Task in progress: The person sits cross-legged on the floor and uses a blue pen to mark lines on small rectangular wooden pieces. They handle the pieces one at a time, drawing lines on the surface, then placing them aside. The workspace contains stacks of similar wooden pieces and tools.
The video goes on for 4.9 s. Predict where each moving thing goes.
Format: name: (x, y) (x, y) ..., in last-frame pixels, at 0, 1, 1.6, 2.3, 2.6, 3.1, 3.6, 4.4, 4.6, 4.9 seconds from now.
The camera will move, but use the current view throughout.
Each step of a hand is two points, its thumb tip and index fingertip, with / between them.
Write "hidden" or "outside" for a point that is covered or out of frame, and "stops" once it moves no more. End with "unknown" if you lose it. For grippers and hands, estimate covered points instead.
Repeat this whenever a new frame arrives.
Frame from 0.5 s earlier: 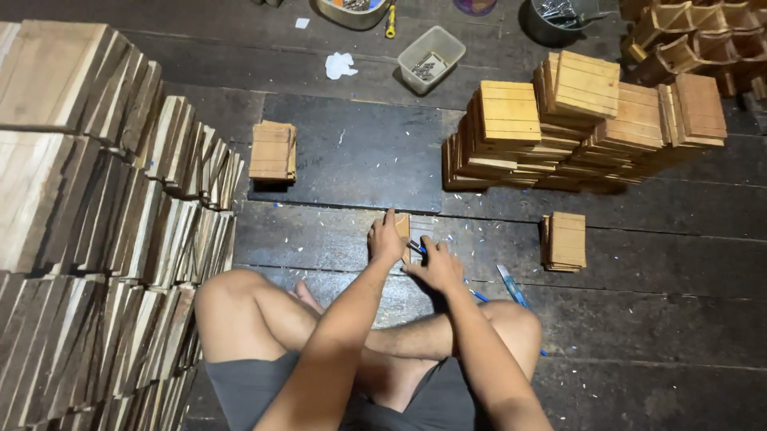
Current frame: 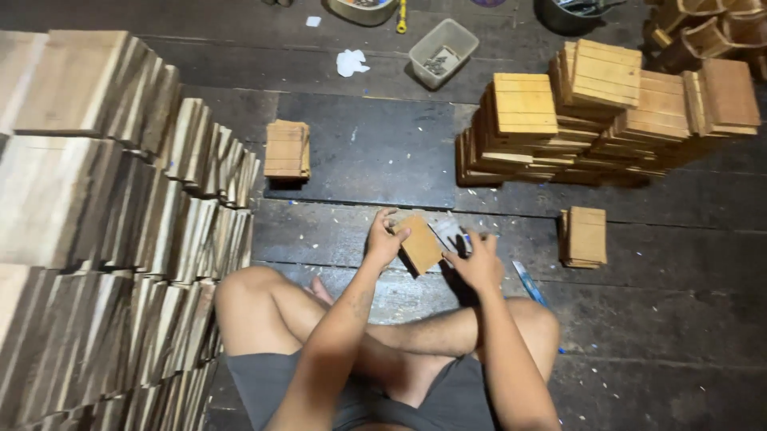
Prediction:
blue pen with black end: (466, 242) (595, 259) (596, 232) (454, 225) (405, 223) (445, 241) (445, 235) (411, 238) stops
small rectangular wooden piece: (419, 243) (284, 142) stops
small rectangular wooden piece: (587, 235) (587, 235) (583, 229) (437, 222) (399, 226) stops
gray slotted marking template: (448, 232) (452, 235) (452, 235) (394, 244) (368, 235) (405, 241) (408, 242) (401, 231) stops
left hand: (407, 230)/(394, 210) (310, 150)/(285, 140) (395, 208)/(400, 180) (401, 263)/(394, 235) (380, 248)/(365, 228) (393, 230)/(380, 230) (394, 241)/(395, 245) (390, 257)/(388, 228) stops
right hand: (445, 255)/(465, 234) (566, 249)/(583, 246) (567, 245)/(599, 237) (429, 243)/(454, 230) (381, 249)/(410, 231) (421, 249)/(434, 236) (421, 242)/(433, 230) (397, 252)/(412, 238) (394, 252)/(410, 242) (400, 255)/(411, 249)

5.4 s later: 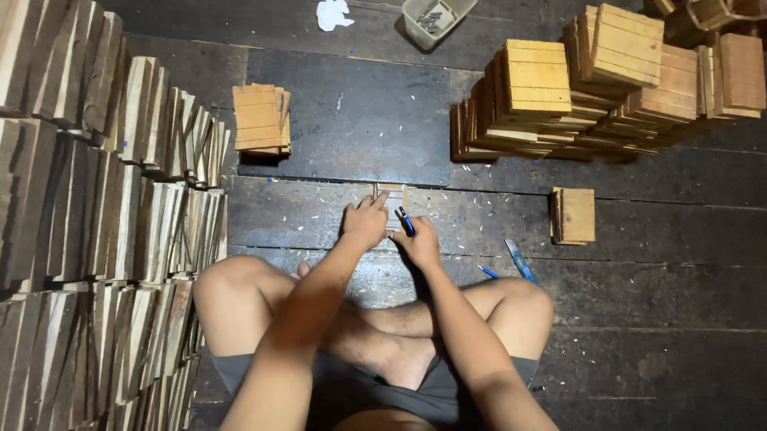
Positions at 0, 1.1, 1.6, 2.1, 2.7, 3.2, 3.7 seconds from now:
blue pen with black end: (406, 220) (406, 222) (439, 203) (420, 211) (432, 212) (420, 219) (415, 252)
left hand: (386, 233)/(385, 212) (389, 223)/(392, 205) (394, 226)/(394, 201) (392, 224)/(392, 201) (391, 215)/(392, 204) (391, 226)/(392, 204) (395, 202)/(387, 197)
right hand: (390, 235)/(403, 228) (390, 236)/(404, 231) (430, 197)/(435, 203) (413, 204)/(421, 211) (425, 207)/(434, 213) (414, 216)/(423, 222) (409, 250)/(420, 256)

